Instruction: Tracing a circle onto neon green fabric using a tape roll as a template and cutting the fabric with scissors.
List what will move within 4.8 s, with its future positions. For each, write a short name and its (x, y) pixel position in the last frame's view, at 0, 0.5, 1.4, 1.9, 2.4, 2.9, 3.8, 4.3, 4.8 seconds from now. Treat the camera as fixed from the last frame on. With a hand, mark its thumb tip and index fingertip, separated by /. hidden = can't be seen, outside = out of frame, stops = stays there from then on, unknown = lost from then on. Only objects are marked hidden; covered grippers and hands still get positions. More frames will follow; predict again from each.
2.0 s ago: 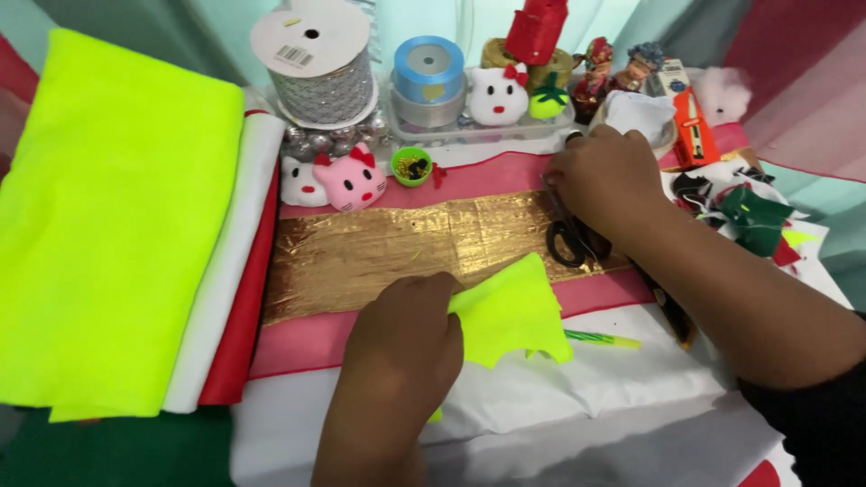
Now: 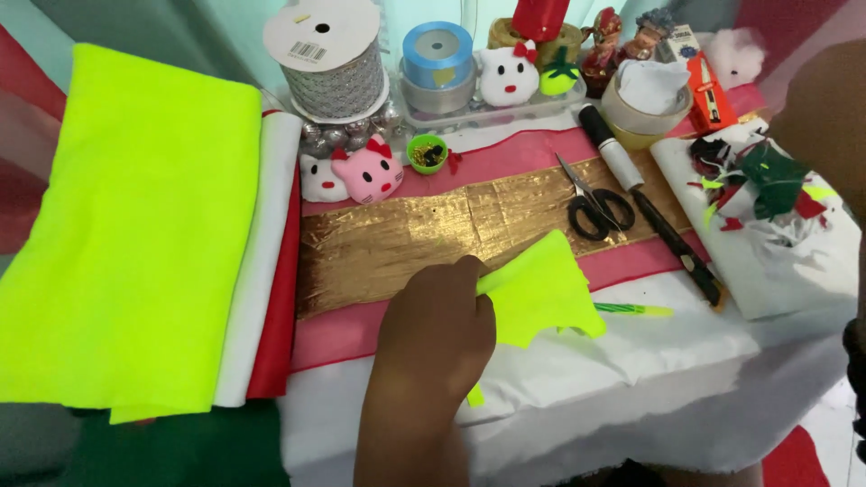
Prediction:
right hand: (819, 134)/(844, 121) (777, 145)/(805, 160) (479, 152)/(462, 143) (450, 157)/(443, 153) (425, 154)/(402, 132) (457, 149)/(448, 144) (463, 141)/(459, 143) (618, 64)/(616, 86) unknown

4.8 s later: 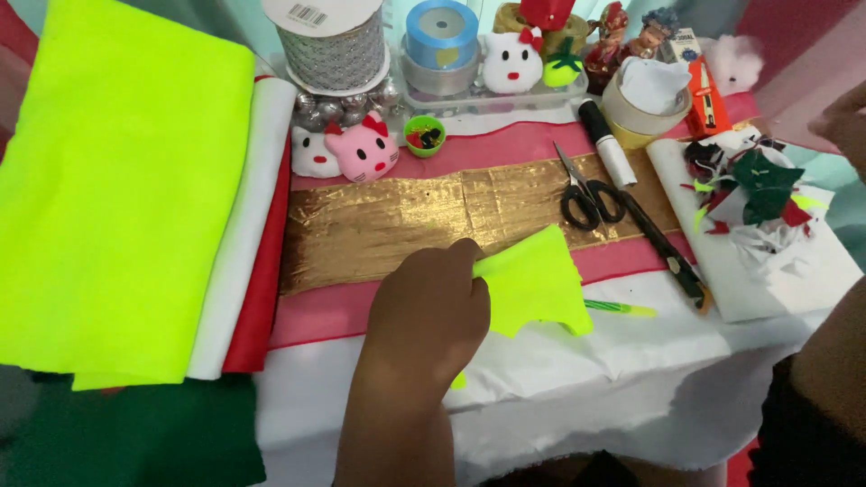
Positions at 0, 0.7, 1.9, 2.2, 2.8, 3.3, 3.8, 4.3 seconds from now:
left hand: (465, 284)/(472, 274) (460, 291)/(462, 293) (465, 281)/(471, 280) (466, 280)/(471, 281) (465, 281)/(473, 278) (466, 280)/(471, 279) (459, 289)/(462, 290) (460, 294)/(461, 299)

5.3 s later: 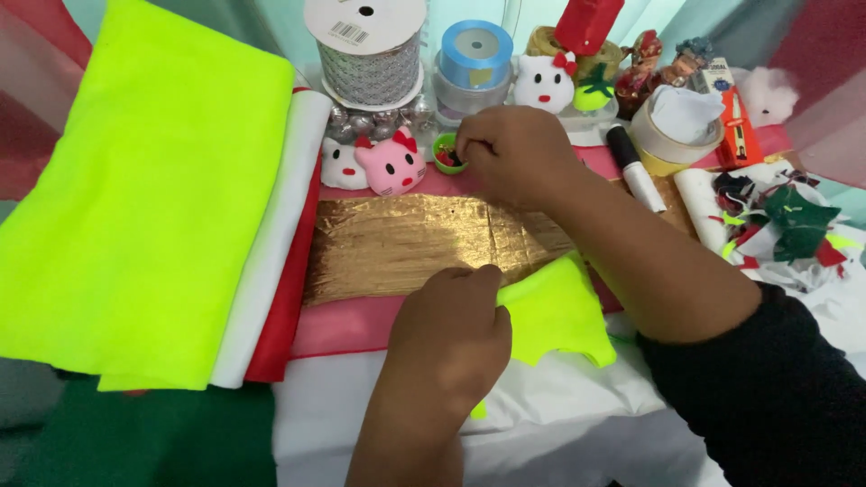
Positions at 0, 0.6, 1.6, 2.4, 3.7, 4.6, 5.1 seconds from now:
small neon green fabric piece: (549, 313) (550, 313) (550, 314) (551, 313) (551, 313) (526, 309) (526, 309)
tiny black felt piece: hidden hidden hidden hidden hidden (419, 201) (464, 213)
left hand: (483, 315)/(482, 317) (485, 314)/(484, 316) (482, 318)/(482, 319) (483, 316)/(484, 318) (485, 312)/(494, 284) (417, 213)/(419, 210) (464, 226)/(472, 226)
right hand: (479, 143)/(465, 157) (480, 146)/(448, 152) (479, 145)/(457, 148) (471, 139)/(461, 145) (463, 132)/(458, 121) (425, 191)/(412, 186) (475, 207)/(473, 216)

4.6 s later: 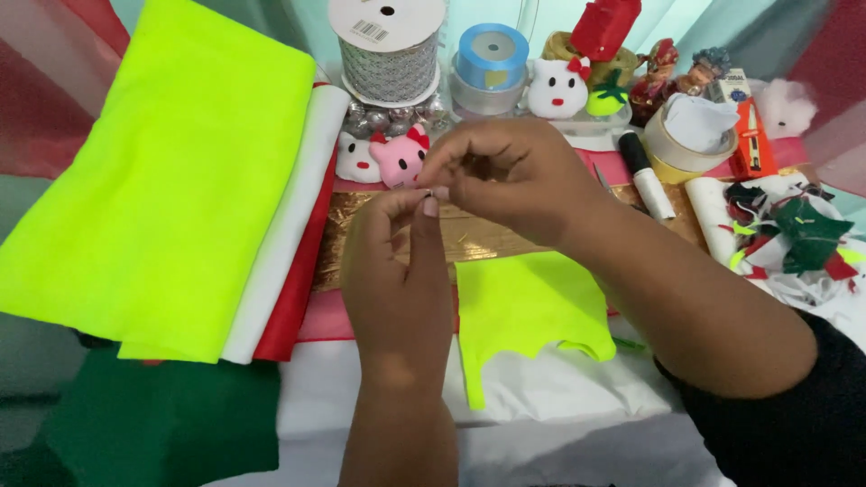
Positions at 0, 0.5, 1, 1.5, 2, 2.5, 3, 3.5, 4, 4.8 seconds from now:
tiny black felt piece: (430, 193) (473, 206) (502, 222) (517, 240) (512, 232) (450, 196) (465, 187) (465, 187) (462, 190) (467, 150)
left hand: (428, 203)/(429, 202) (472, 216)/(480, 218) (495, 230)/(496, 224) (508, 248)/(514, 245) (503, 240)/(507, 238) (437, 206)/(448, 205) (414, 207)/(400, 177) (405, 207)/(396, 180) (412, 206)/(405, 178) (416, 206)/(410, 176)
right hand: (436, 183)/(424, 178) (484, 200)/(481, 210) outside (859, 218)/outside (524, 234)/(514, 227) (456, 195)/(454, 185) (467, 132)/(467, 132) (473, 190)/(466, 183) (470, 191)/(490, 193) (478, 147)/(482, 144)

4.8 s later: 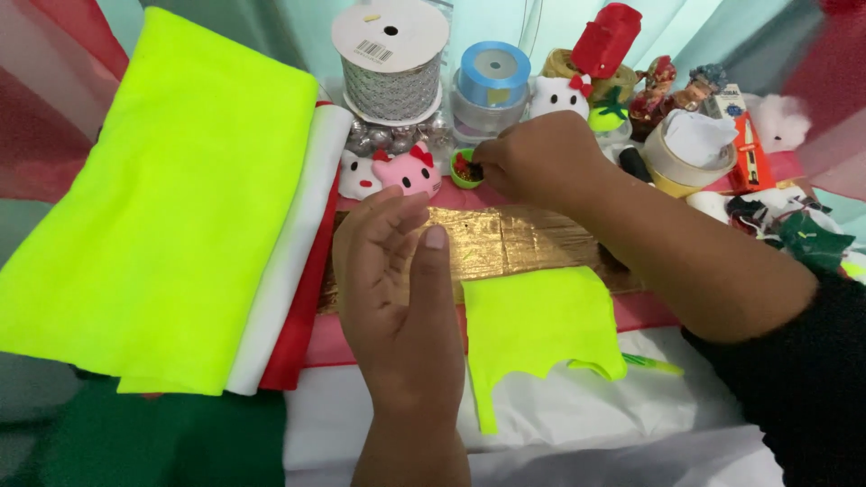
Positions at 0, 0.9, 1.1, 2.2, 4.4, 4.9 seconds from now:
small neon green fabric piece: (536, 322) (536, 322) (538, 313) (456, 189) (442, 184) (441, 186)
left hand: (433, 232)/(426, 201) (482, 323)/(503, 266) (485, 305)/(502, 244) (417, 242)/(361, 189) (392, 245)/(327, 219) (389, 246)/(325, 220)
right hand: (483, 163)/(486, 159) (632, 276)/(645, 277) (647, 273)/(638, 280) (788, 308)/(788, 302) unknown

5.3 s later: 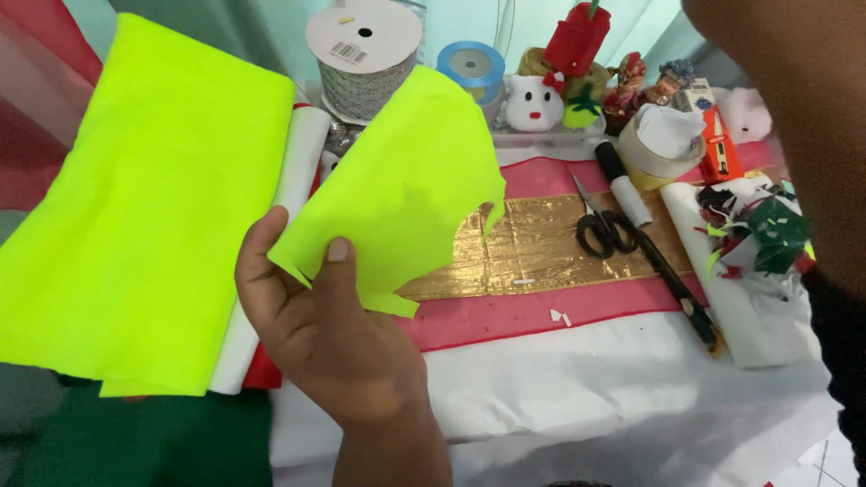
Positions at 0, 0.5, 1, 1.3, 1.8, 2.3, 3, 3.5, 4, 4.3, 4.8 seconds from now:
small neon green fabric piece: (401, 187) (419, 204) (412, 203) (410, 199) (382, 199) (359, 198) (384, 206) (424, 212) (432, 214) (434, 209) (453, 214)
thin white fabric strip: (524, 281) (524, 281) (503, 279) hidden hidden hidden hidden hidden hidden hidden hidden
left hand: (340, 248)/(276, 222) (363, 239)/(320, 209) (359, 240)/(333, 211) (355, 244)/(333, 217) (324, 256)/(286, 245) (302, 275)/(266, 263) (316, 266)/(286, 255) (360, 253)/(331, 236) (364, 251)/(339, 232) (362, 251)/(337, 228) (390, 243)/(370, 214)

